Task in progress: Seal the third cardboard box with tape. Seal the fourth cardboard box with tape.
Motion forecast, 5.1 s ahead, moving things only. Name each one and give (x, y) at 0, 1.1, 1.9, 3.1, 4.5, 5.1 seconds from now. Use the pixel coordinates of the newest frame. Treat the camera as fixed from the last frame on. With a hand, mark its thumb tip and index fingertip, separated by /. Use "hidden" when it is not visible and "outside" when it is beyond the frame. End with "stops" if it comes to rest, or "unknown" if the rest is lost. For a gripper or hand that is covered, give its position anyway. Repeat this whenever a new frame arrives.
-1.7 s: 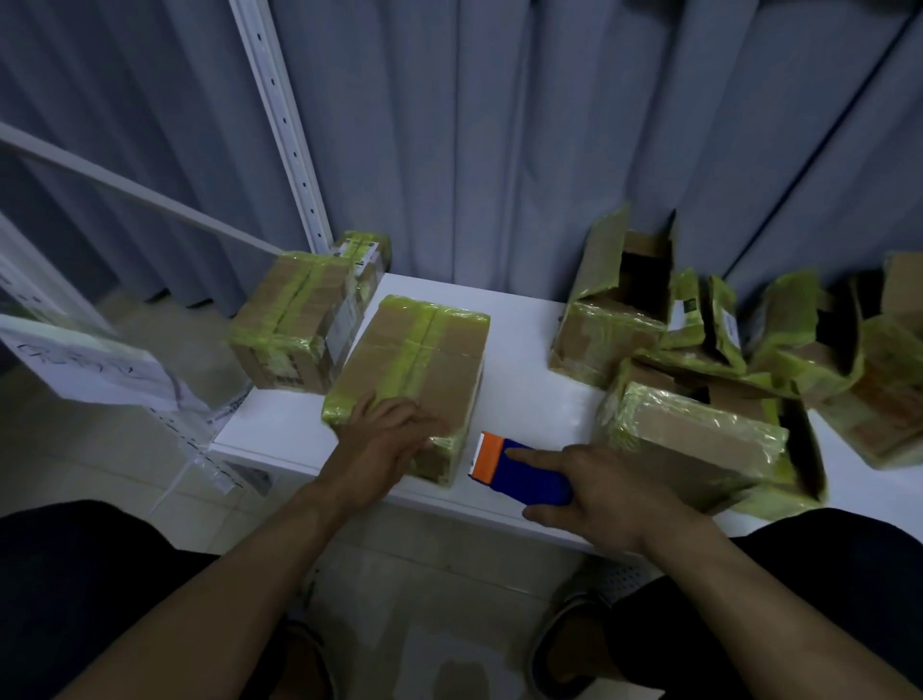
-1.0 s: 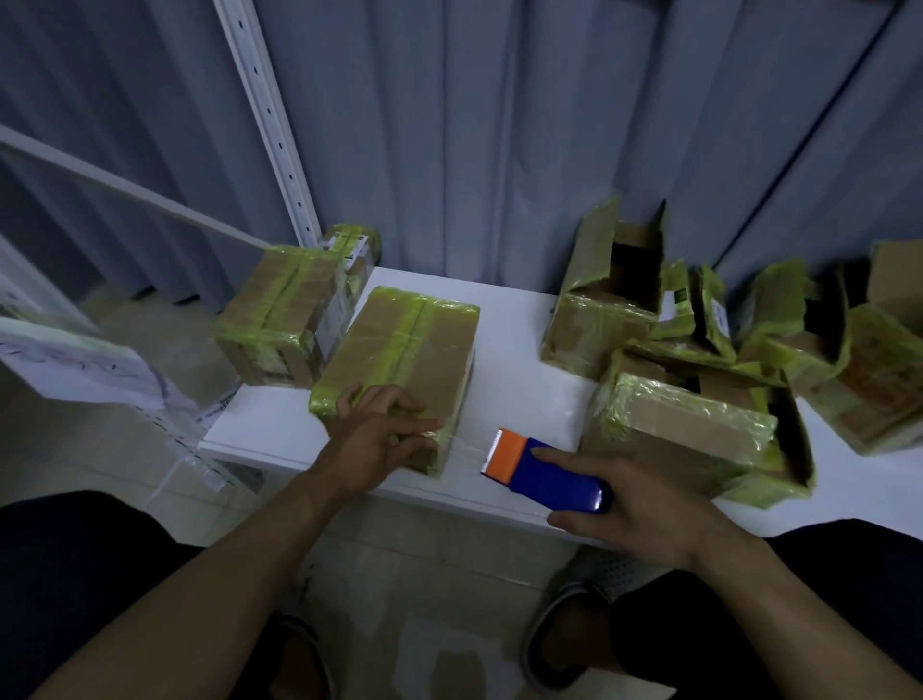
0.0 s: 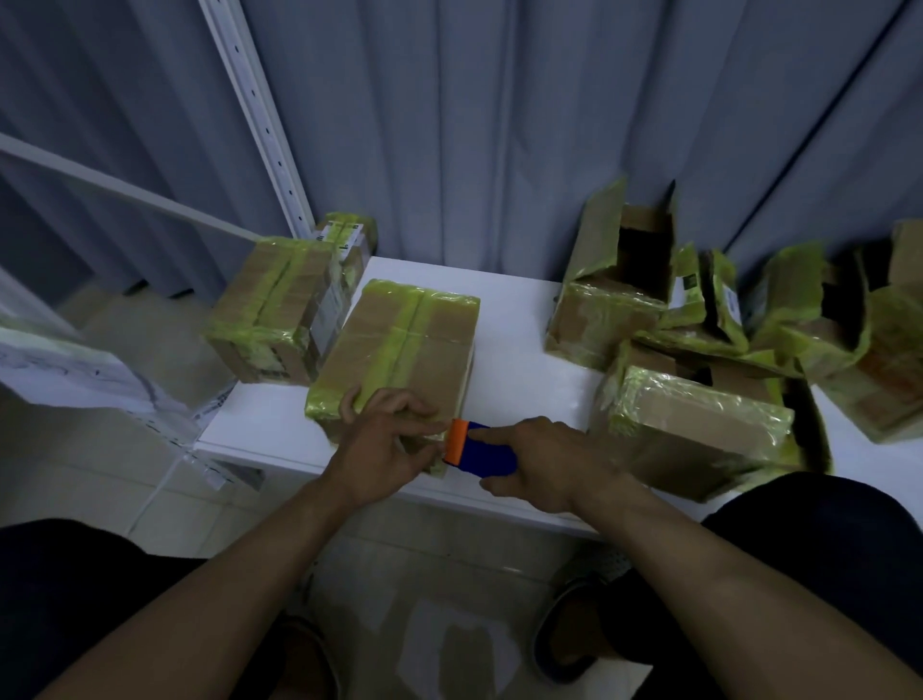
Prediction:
blue and orange tape dispenser: (483, 450) (530, 400) (488, 270) (762, 278) (532, 297) (500, 320)
cardboard box with yellow tape: (397, 368) (400, 366) (404, 273) (399, 255) stops
long brown cardboard box: (611, 283) (611, 283) (611, 283) (615, 282) (460, 369) (470, 430)
left hand: (446, 448)/(449, 424) (459, 441)/(427, 377) (427, 314)/(421, 276) (607, 265)/(604, 256) (442, 369)/(426, 333) (425, 459)/(425, 377)
right hand: (482, 480)/(469, 423) (511, 432)/(546, 344) (476, 290)/(485, 273) (744, 272)/(783, 251) (515, 301)/(538, 260) (489, 326)/(493, 286)

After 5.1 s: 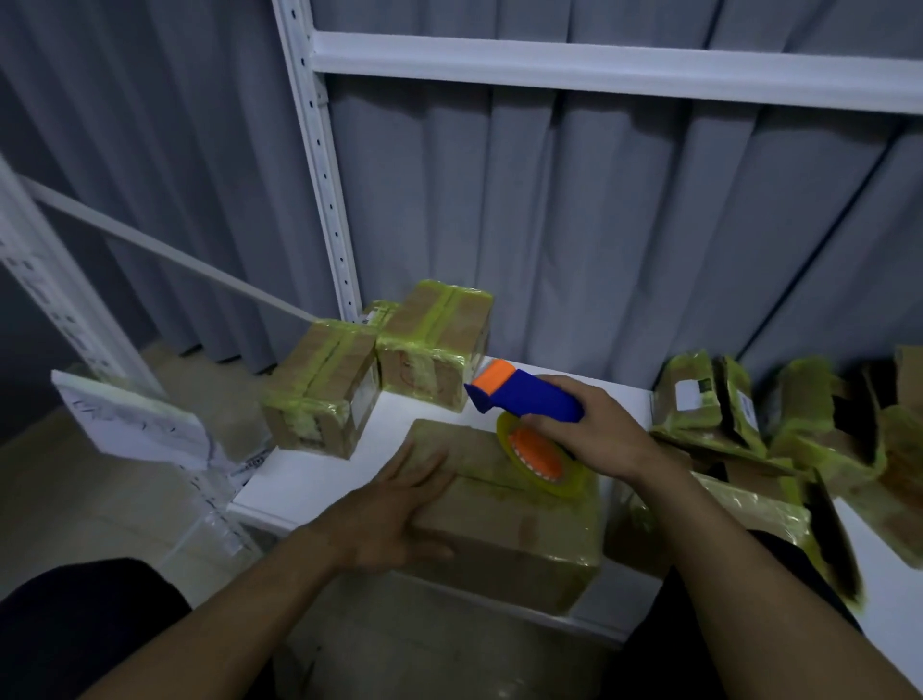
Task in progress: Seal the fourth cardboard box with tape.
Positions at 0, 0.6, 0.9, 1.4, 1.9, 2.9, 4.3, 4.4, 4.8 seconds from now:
blue and orange tape dispenser: (531, 411) (521, 433) (514, 430) (526, 434) (536, 437) (526, 435) (483, 437) stops
left hand: (453, 538)/(458, 458) (461, 522)/(450, 451) (431, 456)/(445, 447) (444, 399)/(463, 416) (465, 412)/(482, 427) (452, 415)/(463, 429) (352, 461)/(350, 459) (360, 466)/(357, 464) (372, 481)/(382, 486)
right hand: (521, 416)/(525, 380) (527, 448)/(520, 415) (499, 437)/(513, 417) (520, 447)/(520, 414) (532, 451)/(530, 413) (522, 453)/(521, 413) (467, 448)/(477, 424) (474, 452)/(480, 426) (464, 451)/(475, 428)

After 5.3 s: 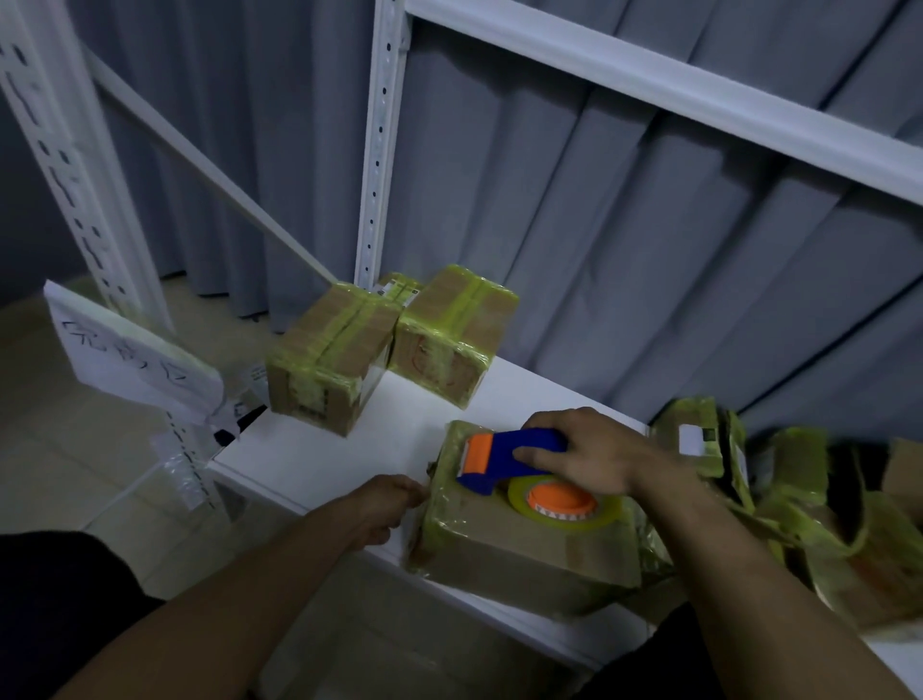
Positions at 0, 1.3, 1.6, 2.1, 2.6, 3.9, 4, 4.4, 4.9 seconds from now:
blue and orange tape dispenser: (526, 463) (549, 472) (560, 471) (606, 487) (509, 458) (518, 467) (517, 465) (529, 471) (579, 500)
long brown cardboard box: (525, 527) (548, 536) (550, 535) (546, 535) (471, 505) (454, 490) (455, 489) (451, 489) (453, 496)
left hand: (423, 494)/(427, 499) (482, 516)/(495, 444) (495, 518)/(491, 438) (491, 509)/(487, 445) (405, 444)/(427, 400) (423, 489)/(419, 408) (442, 504)/(439, 417) (462, 521)/(449, 420) (462, 525)/(454, 423)
right hand: (513, 447)/(520, 447) (565, 448)/(549, 464) (571, 446)/(562, 462) (613, 463)/(610, 481) (500, 425)/(519, 453) (513, 425)/(530, 457) (510, 421)/(530, 457) (534, 428)/(541, 466) (584, 454)/(591, 492)

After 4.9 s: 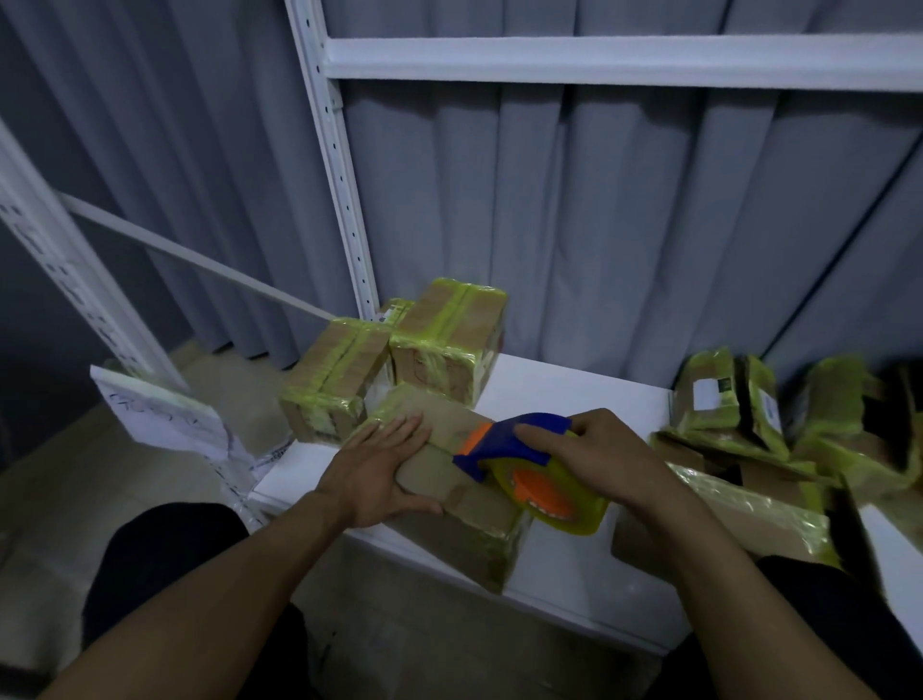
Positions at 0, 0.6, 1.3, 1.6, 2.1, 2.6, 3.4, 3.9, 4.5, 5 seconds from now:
blue and orange tape dispenser: (525, 462) (525, 464) (565, 492) (546, 486) (557, 499) (592, 539) (607, 569) (629, 605) (586, 574) (577, 559)
long brown cardboard box: (440, 485) (439, 483) (446, 482) (455, 460) (462, 461) (466, 457) stops
left hand: (441, 508)/(430, 418) (478, 533)/(464, 435) (475, 527)/(467, 439) (465, 511)/(472, 430) (506, 516)/(497, 435) (504, 510)/(519, 453) (513, 520)/(519, 452) (527, 525)/(516, 445) (538, 490)/(512, 444) (534, 493)/(514, 449)
right hand: (517, 418)/(541, 454) (511, 422)/(541, 456) (563, 454)/(577, 487) (542, 451)/(553, 481) (564, 482)/(570, 510) (597, 527)/(599, 551) (608, 554)/(612, 590) (626, 586)/(630, 624) (571, 548)/(606, 597) (554, 528)/(588, 562)

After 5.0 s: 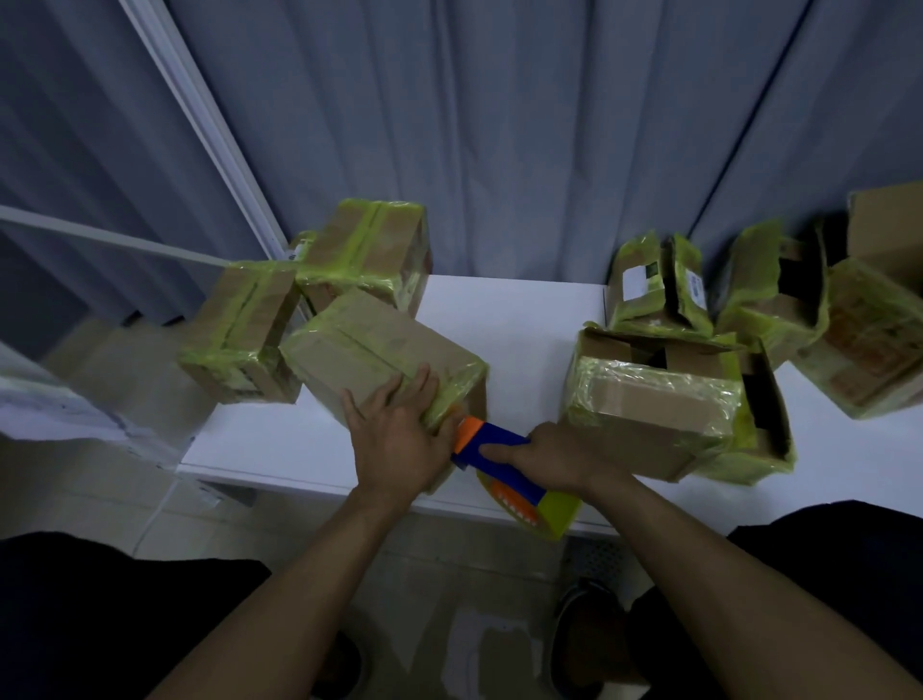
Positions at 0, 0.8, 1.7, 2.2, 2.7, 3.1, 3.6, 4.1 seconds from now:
blue and orange tape dispenser: (508, 468) (519, 469) (460, 488) (444, 490) (422, 494) (405, 460) (394, 450) (404, 437)
left hand: (458, 412)/(435, 372) (414, 453)/(395, 389) (378, 470)/(392, 470) (371, 464)/(379, 473) (317, 460)/(320, 458) (285, 448)/(289, 447) (301, 449)/(304, 448) (354, 436)/(340, 433)
right hand: (481, 442)/(519, 468) (508, 463)/(548, 489) (451, 537)/(476, 503) (440, 537)/(461, 503) (414, 518)/(459, 508) (390, 473)/(446, 467) (364, 470)/(424, 421) (371, 457)/(437, 413)

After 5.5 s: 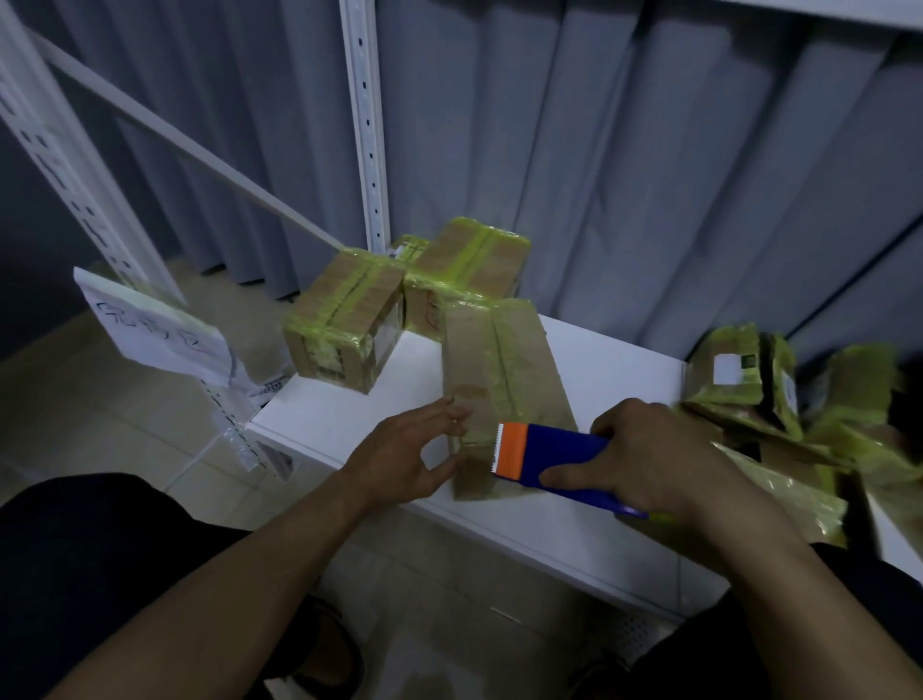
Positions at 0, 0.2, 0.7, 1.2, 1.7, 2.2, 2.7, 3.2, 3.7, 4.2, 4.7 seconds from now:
blue and orange tape dispenser: (562, 462) (572, 459) (559, 459) (531, 454) (548, 479) (558, 468) (543, 473) (546, 485) (531, 483) (534, 488) (545, 493)
long brown cardboard box: (503, 393) (499, 397) (496, 398) (471, 397) (469, 402) (473, 401) (467, 398) (453, 398) stops
left hand: (465, 462)/(468, 423) (455, 462)/(459, 418) (465, 477)/(474, 432) (429, 449)/(439, 431) (413, 448)/(425, 440) (429, 454)/(457, 421) (450, 447)/(455, 428) (414, 441)/(426, 424) (447, 467)/(466, 443) (445, 458)/(458, 433) (445, 455)/(460, 432)
right hand: (541, 476)/(594, 469) (547, 477)/(599, 453) (533, 473)/(579, 445) (526, 487)/(530, 418) (551, 499)/(528, 438) (557, 485)/(539, 441) (545, 491)/(528, 435) (549, 501)/(533, 443) (533, 498)/(517, 443) (529, 525)/(535, 476) (538, 519)/(553, 495)

